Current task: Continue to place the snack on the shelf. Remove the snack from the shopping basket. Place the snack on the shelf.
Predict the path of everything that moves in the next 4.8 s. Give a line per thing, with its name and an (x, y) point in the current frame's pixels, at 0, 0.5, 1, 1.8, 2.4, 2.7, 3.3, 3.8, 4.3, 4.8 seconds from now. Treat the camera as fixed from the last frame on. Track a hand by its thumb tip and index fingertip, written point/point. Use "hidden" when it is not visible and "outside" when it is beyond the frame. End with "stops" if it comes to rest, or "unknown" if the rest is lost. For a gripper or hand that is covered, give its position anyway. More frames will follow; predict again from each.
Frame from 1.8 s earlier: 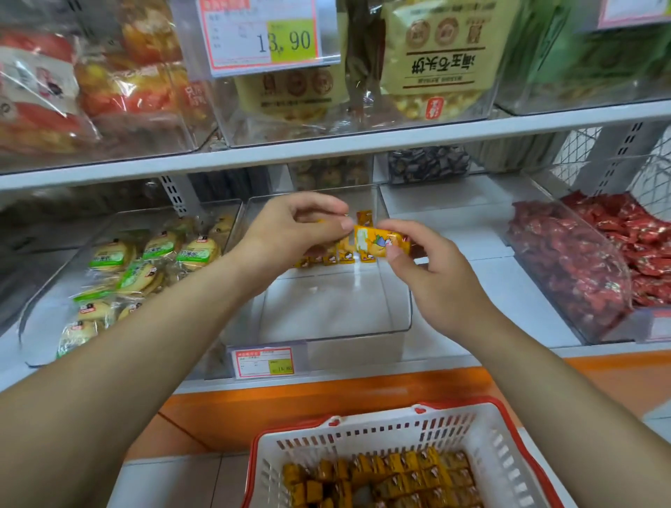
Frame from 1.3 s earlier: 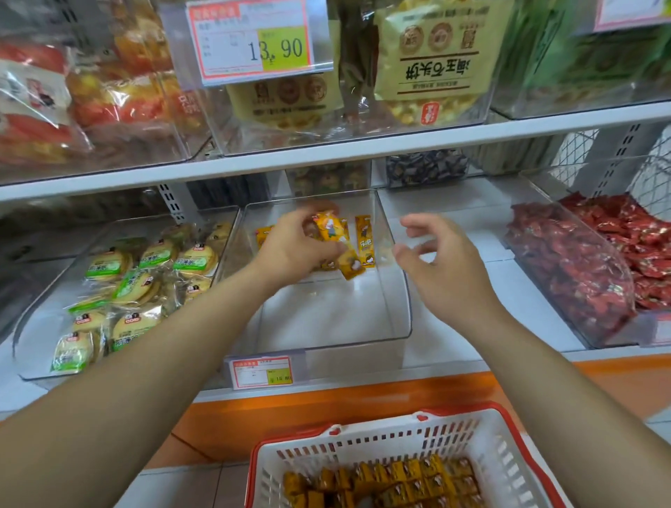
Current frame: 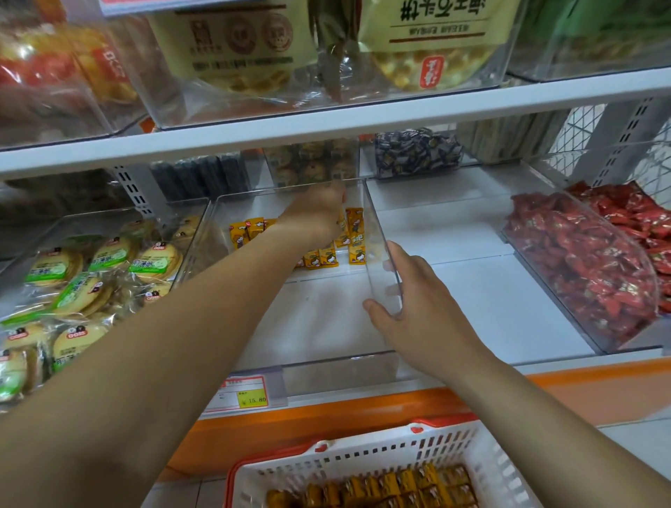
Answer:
yellow snack packet: hidden hidden hidden hidden hidden hidden hidden (372, 498) outside outside
left hand: (330, 225)/(339, 203) (338, 236)/(336, 207) (331, 264)/(335, 209) (347, 238)/(347, 203) outside outside/(346, 475) outside/(363, 484) (375, 502)/(370, 477) outside outside/(284, 501)
right hand: (364, 297)/(384, 237) (362, 297)/(381, 237) (363, 299)/(383, 236) (366, 302)/(399, 239) outside outside/(397, 474) outside/(391, 487) outside/(389, 492) outside/(366, 492) outside

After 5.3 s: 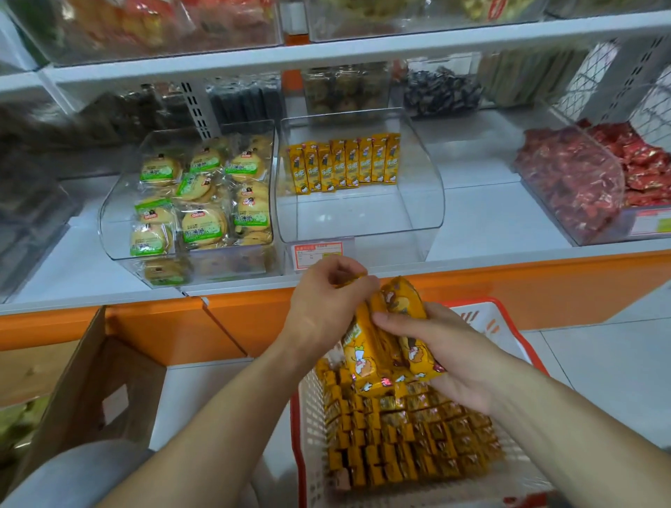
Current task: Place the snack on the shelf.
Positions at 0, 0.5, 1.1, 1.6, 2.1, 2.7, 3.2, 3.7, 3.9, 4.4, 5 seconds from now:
yellow snack packet: (413, 327) (399, 322) (390, 326) (423, 298) (429, 297) (409, 290) (364, 214) (300, 174) (303, 177) (287, 173) (287, 173)
yellow snack packet: (396, 330) (383, 322) (377, 326) (410, 281) (397, 292) (367, 277) (259, 197) (237, 193) (237, 197) (242, 199) (273, 191)
yellow snack packet: (383, 335) (366, 314) (362, 309) (396, 286) (363, 301) (338, 275) (236, 197) (219, 195) (219, 194) (223, 197) (244, 193)
yellow snack packet: (364, 351) (355, 335) (342, 330) (377, 285) (347, 297) (318, 275) (216, 201) (203, 201) (205, 206) (208, 207) (223, 207)
left hand: (376, 278)/(369, 275) (359, 252)/(353, 273) (325, 259)/(339, 283) (383, 276)/(387, 260) (391, 298)/(358, 271) (372, 277)/(351, 254) (271, 193)/(246, 180) (247, 188)/(218, 177) (247, 194)/(219, 186) (251, 195)/(227, 186) (265, 196)/(257, 188)
right hand: (372, 324)/(361, 311) (357, 351)/(365, 305) (340, 360)/(342, 303) (371, 300)/(375, 268) (395, 286)/(392, 278) (400, 273)/(384, 268) (372, 216)/(368, 196) (305, 172)/(304, 151) (303, 172)/(296, 158) (304, 163)/(303, 142) (290, 173)/(297, 161)

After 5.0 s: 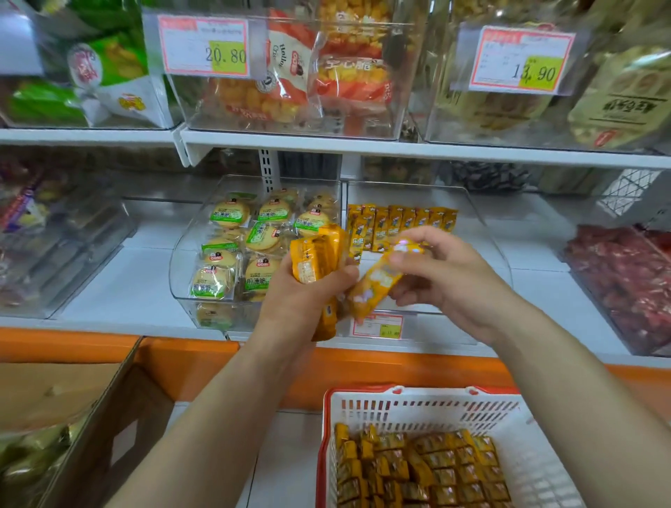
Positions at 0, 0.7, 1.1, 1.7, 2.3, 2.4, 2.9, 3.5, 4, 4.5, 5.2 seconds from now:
yellow snack packet: (382, 278) (388, 230) (371, 234) stops
yellow snack packet: (331, 262) (317, 255) (325, 261) (321, 266) (392, 277) (395, 274) (386, 296) (388, 239) (381, 239) (384, 234) (384, 234)
yellow snack packet: (309, 272) (293, 266) (300, 270) (296, 275) (331, 300) (337, 305) (321, 289) (328, 287) (324, 283) (359, 285) (385, 289)
left hand: (355, 271)/(341, 257) (332, 259)/(321, 250) (335, 264)/(323, 254) (331, 266)/(321, 262) (372, 280)/(368, 275) (379, 289)/(371, 278) (363, 275)/(354, 261) (341, 267)/(332, 258) (335, 267)/(334, 259) (372, 280)/(359, 266) (371, 285)/(363, 246)
right hand: (390, 257)/(391, 242) (385, 246)/(396, 226) (364, 244)/(374, 234) (380, 225)/(384, 224) (416, 265)/(404, 236) (422, 269)/(411, 227) (376, 294)/(392, 290) (384, 238)/(395, 232) (380, 239)/(392, 249) (367, 255)/(358, 248) (404, 288)/(398, 281)

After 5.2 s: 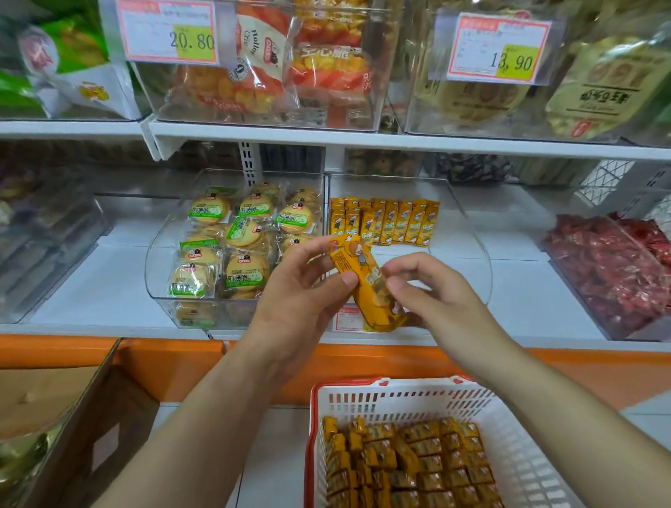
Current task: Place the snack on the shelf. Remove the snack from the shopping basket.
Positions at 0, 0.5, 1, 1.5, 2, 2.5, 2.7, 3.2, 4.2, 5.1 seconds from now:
yellow snack packet: (367, 284) (370, 276) (380, 231) stops
yellow snack packet: hidden hidden hidden hidden hidden hidden hidden (406, 454) (398, 474) (500, 428)
yellow snack packet: hidden hidden hidden hidden hidden hidden hidden hidden (376, 432) (424, 410)
left hand: (352, 280)/(344, 241) (359, 264)/(350, 240) (350, 292)/(317, 249) (345, 293)/(314, 247) (414, 415)/(405, 400) (393, 470)/(381, 431) (400, 478)/(385, 423) (402, 478)/(396, 442) (390, 444)/(378, 420) (438, 374)/(400, 347)
right hand: (385, 283)/(379, 276) (371, 268)/(365, 234) (383, 232)/(386, 231) (388, 233)/(395, 240) (449, 402)/(446, 386) (407, 468)/(406, 443) (407, 465)/(401, 443) (403, 458)/(393, 447) (400, 481)/(399, 468) (467, 439)/(472, 416)

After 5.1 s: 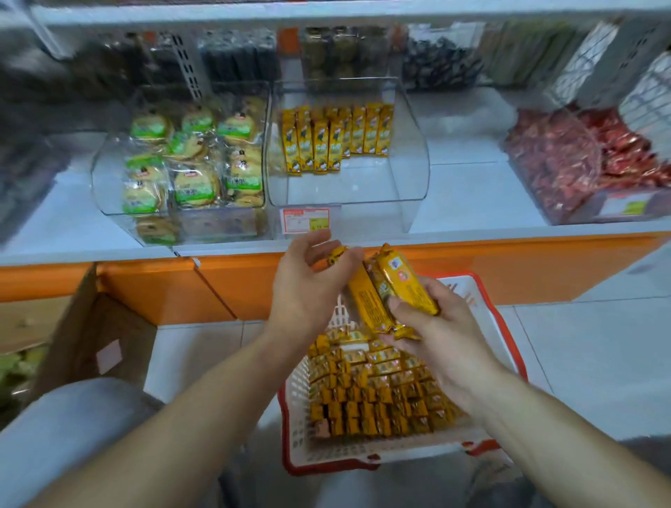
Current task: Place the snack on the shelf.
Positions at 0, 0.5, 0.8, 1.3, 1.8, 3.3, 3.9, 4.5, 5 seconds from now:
yellow snack packet: (407, 283) (382, 255) (388, 255) (393, 255) (386, 247) (346, 141) stops
yellow snack packet: (386, 293) (364, 280) (355, 264) (350, 264) (334, 236) (277, 193) (319, 186) (352, 151) (361, 138)
yellow snack packet: (367, 297) (345, 275) (336, 272) (330, 270) (315, 243) (262, 195) (281, 201) (273, 196) (276, 194)
yellow snack packet: (351, 281) (330, 267) (323, 261) (319, 260) (302, 232) (250, 192) (265, 197) stops
left hand: (361, 249)/(334, 235) (364, 246)/(343, 229) (358, 238)/(339, 216) (357, 238)/(338, 213) (339, 208)/(319, 180) (278, 166)/(253, 140) (295, 162)/(283, 151) (287, 164)/(277, 141) (289, 165)/(279, 142)
right hand: (386, 299)/(390, 280) (365, 266)/(362, 258) (373, 262)/(370, 252) (394, 238)/(380, 240) (380, 225)/(374, 212) (356, 137)/(362, 134) (320, 193)/(315, 179) (356, 153)/(349, 123) (365, 124)/(365, 115)

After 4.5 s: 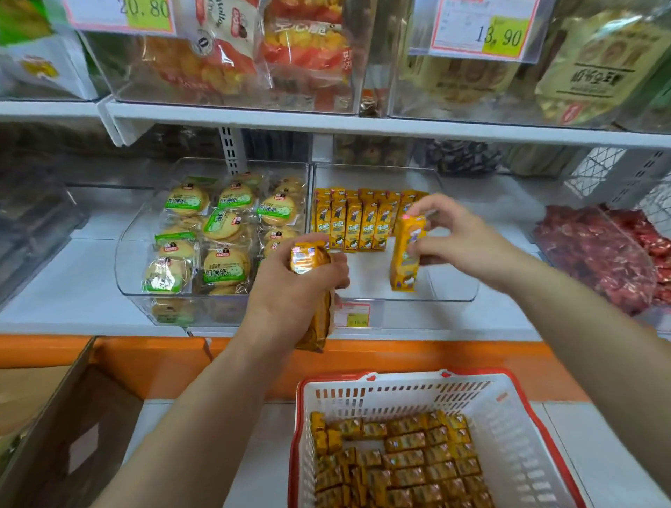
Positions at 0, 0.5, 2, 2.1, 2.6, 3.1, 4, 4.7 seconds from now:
yellow snack packet: (407, 252) (397, 224) stops
yellow snack packet: (322, 299) (322, 295) (422, 340) (412, 341) (415, 325) (430, 218) (421, 229) (421, 229)
yellow snack packet: (308, 291) (310, 290) (377, 342) (370, 338) (353, 325) (353, 307) (368, 295) (475, 319)
left hand: (342, 265)/(330, 238) (340, 263)/(329, 237) (426, 308)/(411, 296) (420, 303)/(404, 296) (401, 296)/(384, 283) (375, 280)/(369, 266) (384, 267)/(380, 258) (468, 336)/(460, 319)
right hand: (409, 252)/(404, 223) (402, 210)/(401, 201) (435, 328)/(409, 332) (412, 336)/(404, 331) (431, 332)/(416, 308) (438, 217)/(443, 201) (415, 243)/(414, 237) (506, 283)/(492, 269)

